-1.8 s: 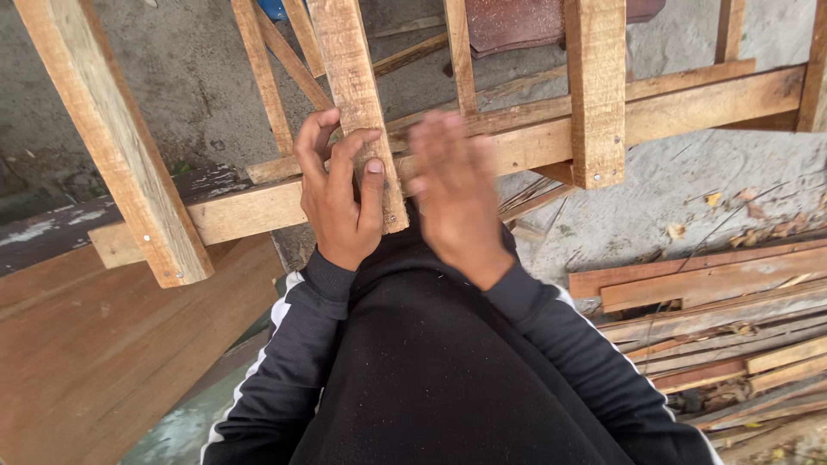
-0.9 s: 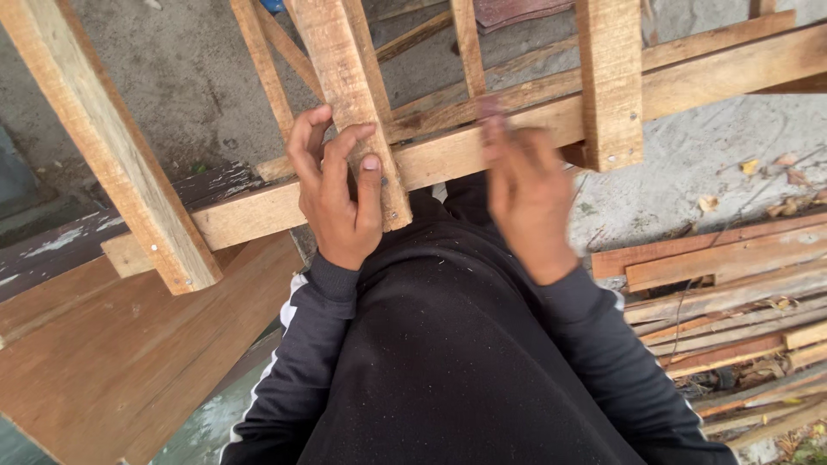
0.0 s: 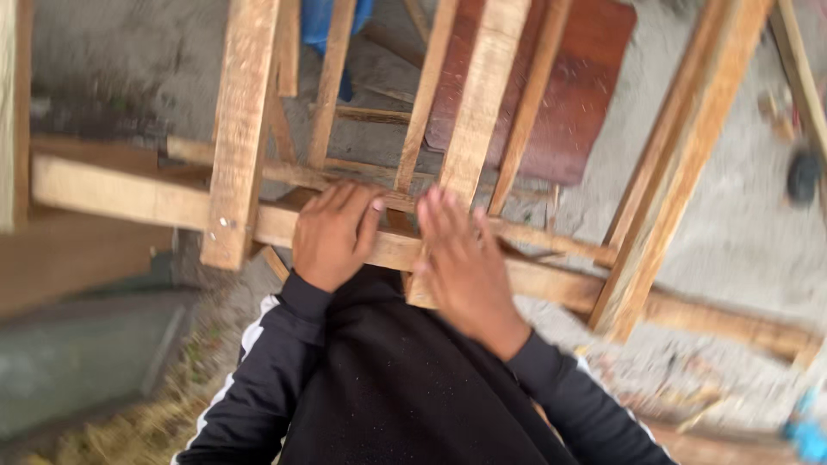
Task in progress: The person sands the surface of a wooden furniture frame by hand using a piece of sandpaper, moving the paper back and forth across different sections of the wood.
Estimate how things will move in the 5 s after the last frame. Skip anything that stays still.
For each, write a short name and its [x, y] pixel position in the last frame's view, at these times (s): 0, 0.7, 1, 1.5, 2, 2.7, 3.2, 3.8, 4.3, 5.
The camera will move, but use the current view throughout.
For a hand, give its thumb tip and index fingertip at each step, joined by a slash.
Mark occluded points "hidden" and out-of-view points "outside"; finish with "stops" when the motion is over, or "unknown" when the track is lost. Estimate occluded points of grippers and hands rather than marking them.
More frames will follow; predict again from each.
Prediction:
piece of reddish-brown sandpaper: [444, 211] [447, 185] [433, 185] [447, 173] [430, 149] [422, 166] [417, 171] [450, 137] [460, 111] [453, 111]
left hand: [379, 204]/[381, 194] [361, 195]/[356, 198] [359, 188]/[353, 192] [356, 182]/[350, 188] [355, 179]/[352, 184] [394, 213]/[390, 195] [380, 208]/[382, 204] [353, 200]/[356, 201] [324, 184]/[328, 184] [403, 206]/[404, 203]
right hand: [420, 246]/[429, 189] [447, 194]/[437, 177] [445, 192]/[426, 175] [470, 177]/[459, 150] [445, 178]/[433, 141] [449, 187]/[436, 180] [440, 201]/[442, 173] [476, 160]/[482, 161] [461, 163]/[458, 90] [454, 169]/[435, 110]

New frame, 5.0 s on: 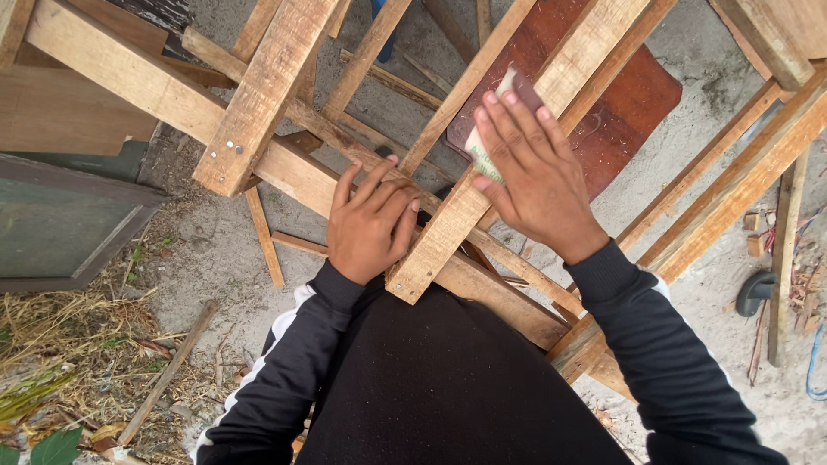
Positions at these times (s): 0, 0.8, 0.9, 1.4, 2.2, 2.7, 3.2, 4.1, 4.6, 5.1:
piece of reddish-brown sandpaper: [498, 127] [454, 183] [450, 183] [464, 183] [457, 192] [448, 194] [461, 171] hidden hidden hidden
left hand: [413, 199]/[415, 195] [364, 176]/[367, 177] [363, 173]/[365, 174] [365, 171]/[365, 173] [364, 168]/[365, 169] [362, 166]/[366, 171] [363, 169]/[365, 172] [370, 186]/[370, 185] [381, 183]/[376, 185] [382, 187]/[377, 187]
right hand: [476, 182]/[479, 118] [449, 222]/[457, 164] [446, 230]/[444, 180] [460, 197]/[479, 163] [468, 184]/[473, 180] [444, 221]/[438, 177] [455, 181]/[470, 157] [458, 177]/[492, 128] [456, 197]/[502, 161] [422, 222]/[467, 185]

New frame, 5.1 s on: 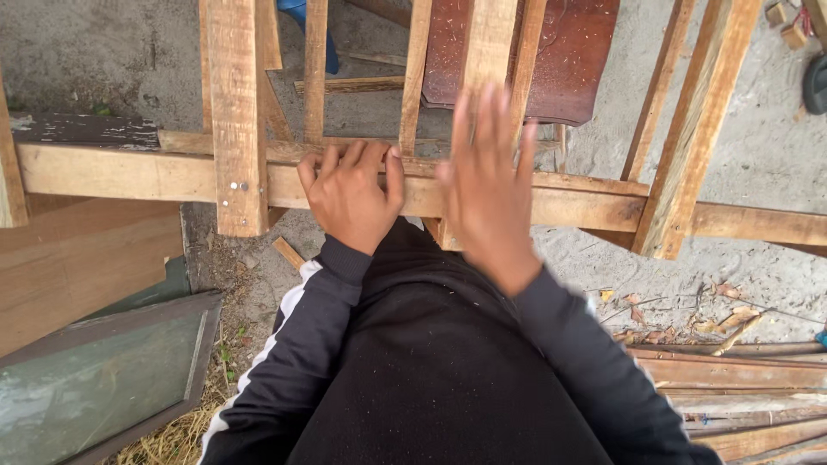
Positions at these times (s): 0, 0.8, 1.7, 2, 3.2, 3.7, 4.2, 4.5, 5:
piece of reddish-brown sandpaper: hidden hidden [489, 71] hidden hidden hidden [483, 144] [499, 83] outside
left hand: [390, 149]/[386, 154] [394, 141]/[387, 144] [389, 138]/[381, 144] [389, 139]/[380, 146] [388, 139]/[382, 147] [395, 144]/[387, 150] [500, 150]/[468, 88] [505, 138]/[468, 85] [431, 125]/[426, 106]
right hand: [445, 160]/[470, 100] [446, 156]/[457, 95] [473, 80]/[485, 13] [452, 136]/[452, 77] [440, 102]/[445, 35] [440, 138]/[446, 76] [514, 88]/[496, 67] outside outside

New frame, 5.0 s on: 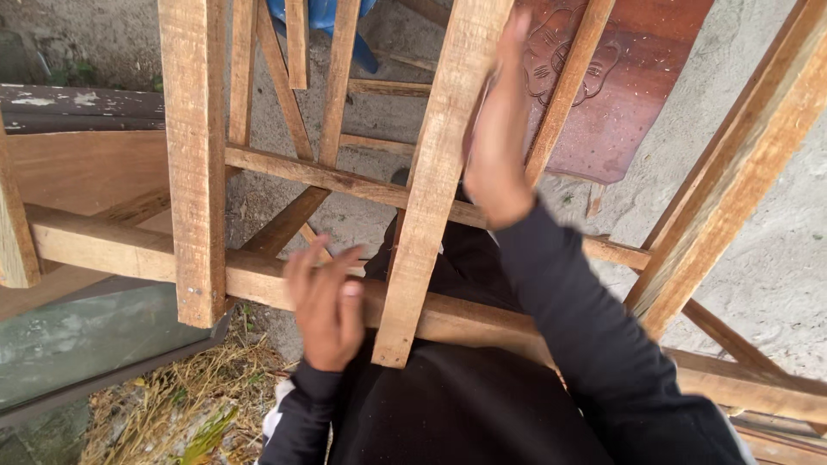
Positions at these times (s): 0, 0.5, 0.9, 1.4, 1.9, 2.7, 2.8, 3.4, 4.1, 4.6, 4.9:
piece of reddish-brown sandpaper: [476, 123] [451, 173] [431, 213] [407, 263] [440, 164] [389, 285] [387, 264] [365, 236] [389, 228] [398, 239] [391, 255]
left hand: [351, 280]/[359, 250] [328, 254]/[333, 253] [322, 260]/[324, 262] [320, 271]/[321, 268] [329, 275]/[328, 272] [329, 279]/[327, 277] [327, 280]/[327, 279] [329, 277]/[328, 275] stops
right hand: [519, 38]/[487, 17] [496, 35]/outside [390, 142]/[399, 73] [362, 326]/[352, 272] [392, 210]/[380, 151] [403, 285]/[385, 264] [390, 275]/[385, 230] [365, 282]/[367, 252] [393, 222]/[391, 197] [402, 225]/[407, 216] [392, 238]/[403, 236]

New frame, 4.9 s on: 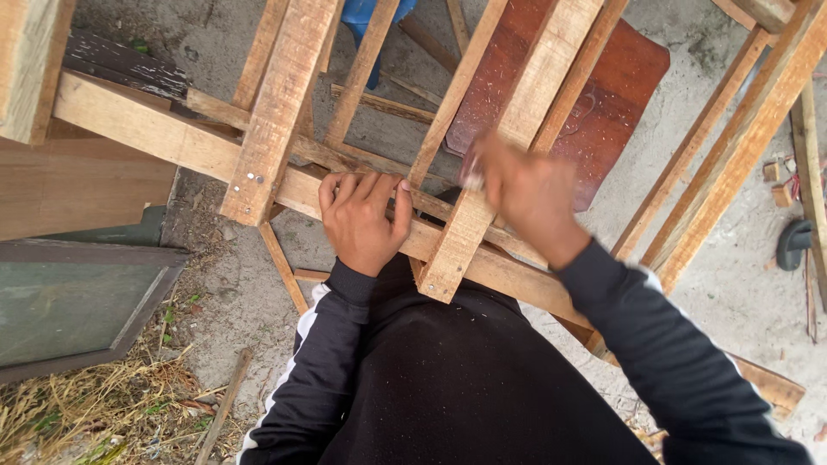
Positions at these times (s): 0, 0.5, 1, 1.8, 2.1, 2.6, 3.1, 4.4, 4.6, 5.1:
piece of reddish-brown sandpaper: [473, 168] [458, 185] [462, 187] [482, 248] [487, 256] [482, 242] hidden [613, 288] [677, 205] [650, 303]
left hand: [402, 181]/[398, 185] [403, 180]/[398, 184] [401, 180]/[397, 183] [404, 184]/[398, 189] [406, 184]/[403, 189] [426, 205]/[428, 187] [493, 245]/[507, 204] [581, 276]/[568, 262] stops
right hand: [486, 144]/[485, 153] [479, 147]/[477, 160] [470, 187]/[474, 190] [493, 259]/[496, 230] [498, 260]/[504, 234] [493, 247]/[490, 242] [520, 257]/[519, 254] [623, 312]/[621, 265] [684, 220]/[696, 181] [644, 318]/[672, 290]

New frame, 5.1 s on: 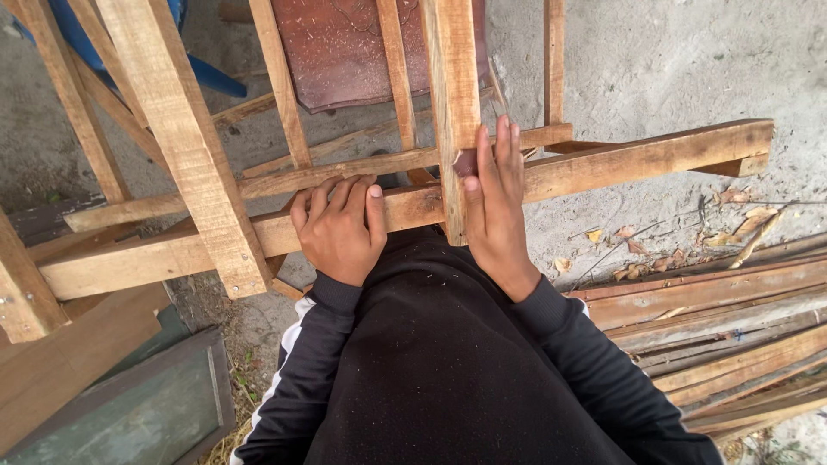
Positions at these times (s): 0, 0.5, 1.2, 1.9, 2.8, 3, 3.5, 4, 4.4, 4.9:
piece of reddish-brown sandpaper: [467, 164] [495, 179] hidden hidden [699, 134] hidden hidden hidden [598, 166] [594, 164]
left hand: [372, 186]/[368, 179] [375, 187]/[373, 184] [388, 191]/[386, 170] [518, 192]/[525, 165] [541, 173]/[529, 163] [540, 170]/[528, 162] [486, 160]/[496, 123] [472, 164]/[489, 132] [438, 161]/[436, 140] [430, 161]/[431, 135]
right hand: [469, 183]/[481, 135] [508, 191]/[508, 155] [545, 158]/[540, 156] [551, 159]/[540, 151] [736, 107]/[713, 125] [642, 124]/[637, 140] [558, 150]/[566, 164] [575, 138]/[577, 161] [597, 136]/[588, 153] [600, 139]/[594, 149]

